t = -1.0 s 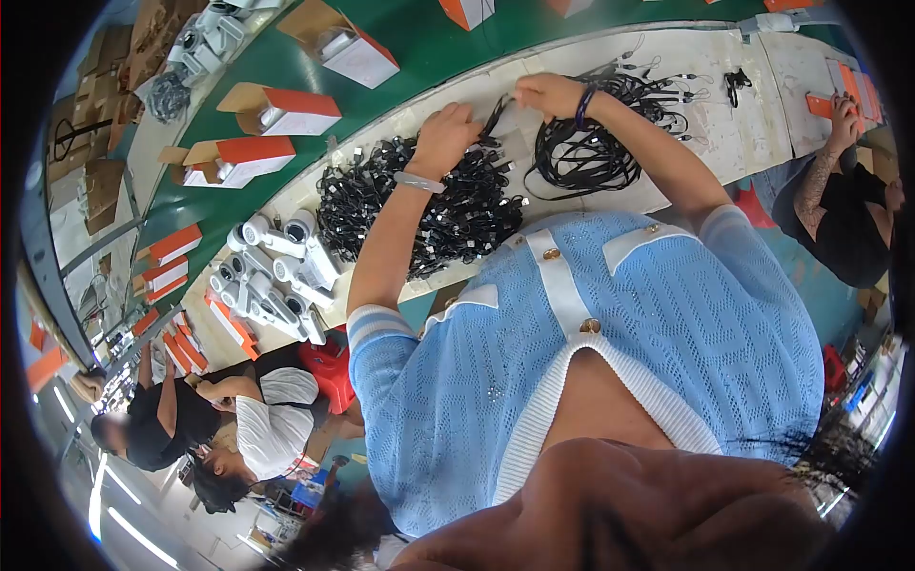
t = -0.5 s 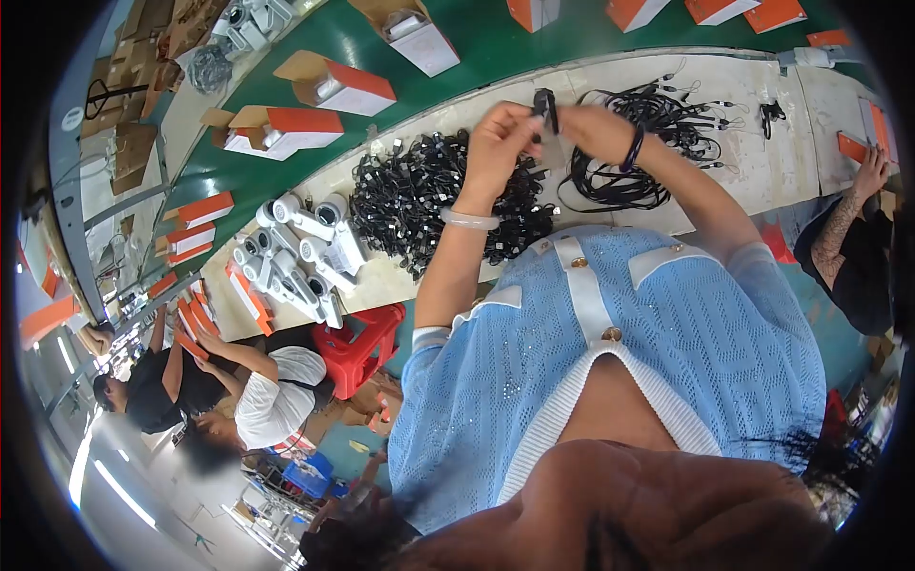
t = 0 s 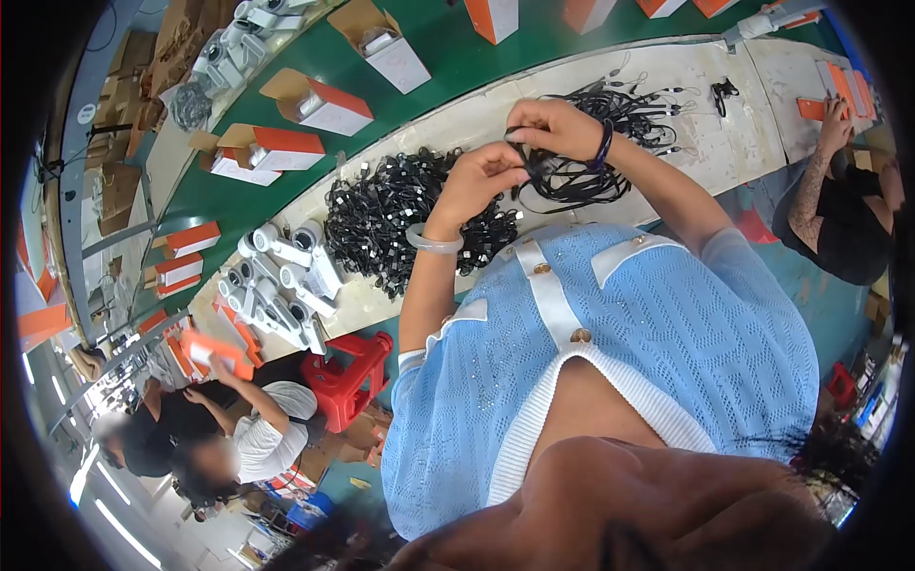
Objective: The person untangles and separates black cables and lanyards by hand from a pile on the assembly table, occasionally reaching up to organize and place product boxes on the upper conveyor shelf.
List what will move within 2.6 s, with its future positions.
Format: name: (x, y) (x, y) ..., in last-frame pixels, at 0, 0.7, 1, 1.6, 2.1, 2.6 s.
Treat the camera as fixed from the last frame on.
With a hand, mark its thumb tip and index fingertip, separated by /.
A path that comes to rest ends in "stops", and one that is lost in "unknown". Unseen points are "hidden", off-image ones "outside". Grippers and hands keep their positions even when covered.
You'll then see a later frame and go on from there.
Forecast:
folded black lanyard bundle: (519, 151) (551, 69) hidden hidden hidden hidden
black lanyard strap: hidden hidden hidden hidden (541, 107) (475, 124)
left hand: (519, 168)/(514, 165) (545, 111)/(538, 82) (530, 127)/(528, 103) (531, 133)/(527, 121) (518, 111)/(512, 110) (397, 158)/(384, 132)
right hand: (517, 142)/(515, 138) (564, 43)/(540, 41) outside outside outside (527, 124)/(493, 107)

